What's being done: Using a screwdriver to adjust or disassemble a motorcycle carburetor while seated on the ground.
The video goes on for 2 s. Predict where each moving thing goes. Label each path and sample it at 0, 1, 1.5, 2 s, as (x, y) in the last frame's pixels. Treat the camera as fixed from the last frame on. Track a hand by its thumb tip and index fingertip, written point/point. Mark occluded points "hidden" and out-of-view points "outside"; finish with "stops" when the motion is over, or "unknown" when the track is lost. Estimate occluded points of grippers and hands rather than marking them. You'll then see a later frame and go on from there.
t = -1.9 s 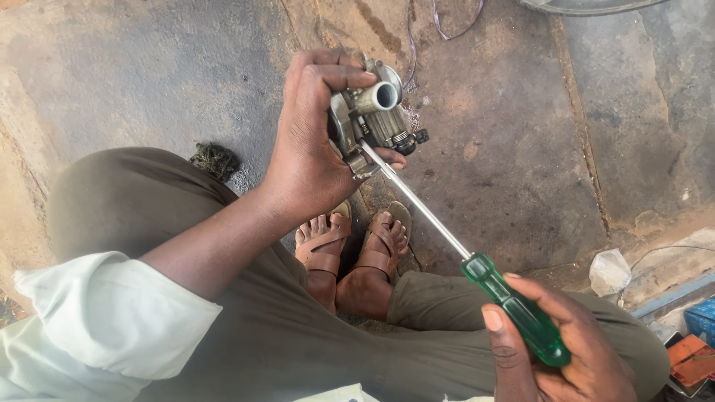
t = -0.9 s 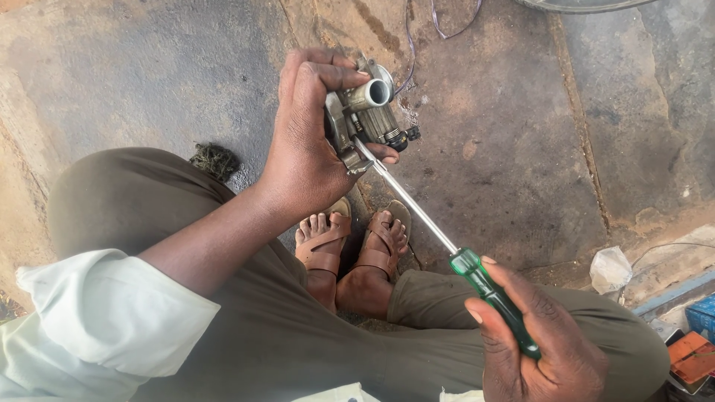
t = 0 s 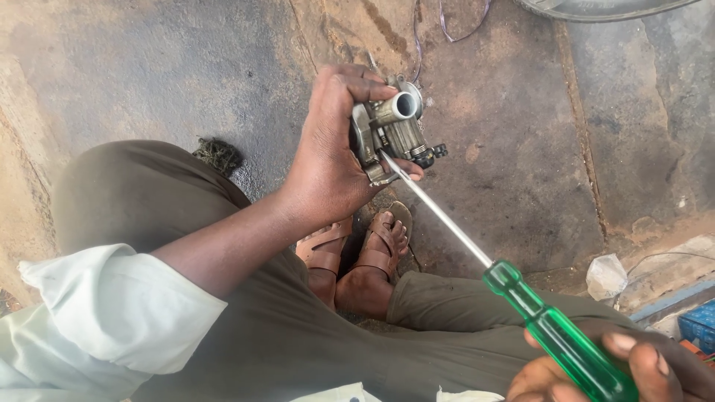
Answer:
green-handled screwdriver: (498, 274) (501, 276) (509, 277) (517, 277)
right hand: (642, 347)/(616, 334) (670, 392)/(638, 354) unknown

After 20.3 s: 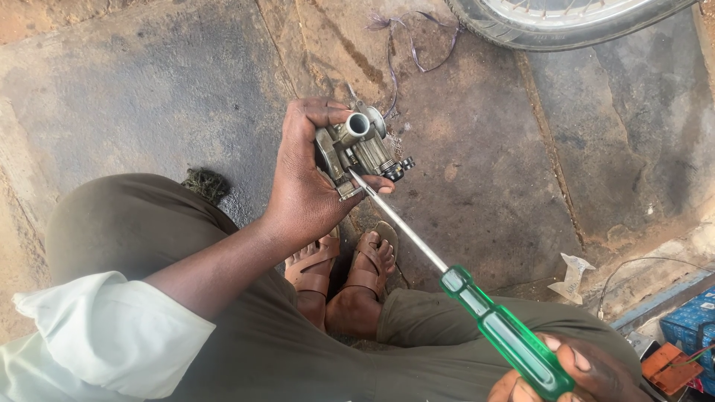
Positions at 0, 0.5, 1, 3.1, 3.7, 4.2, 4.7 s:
green-handled screwdriver: hidden hidden (456, 279) (462, 294) (459, 289) stops

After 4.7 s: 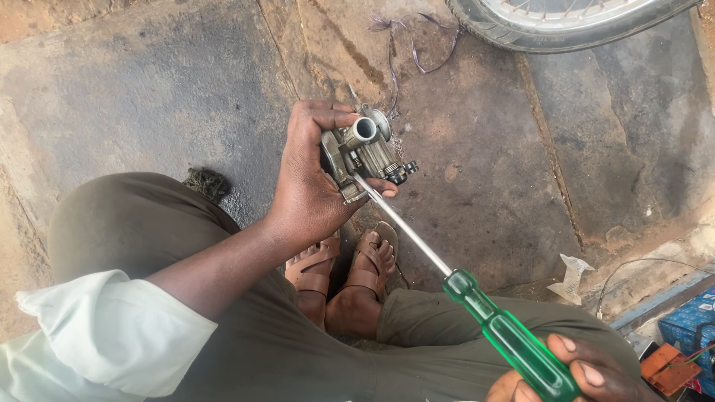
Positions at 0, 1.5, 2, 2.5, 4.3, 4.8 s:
metal motorcycle carburetor: (362, 153) (362, 155) (363, 154) (367, 161) (346, 177) (341, 175)
green-handled screwdriver: (459, 285) hidden hidden hidden hidden (400, 265)
left hand: (398, 189)/(353, 125) (395, 194)/(352, 125) (397, 192)/(355, 124) (398, 199)/(355, 129) (378, 209)/(339, 148) (377, 213)/(337, 147)

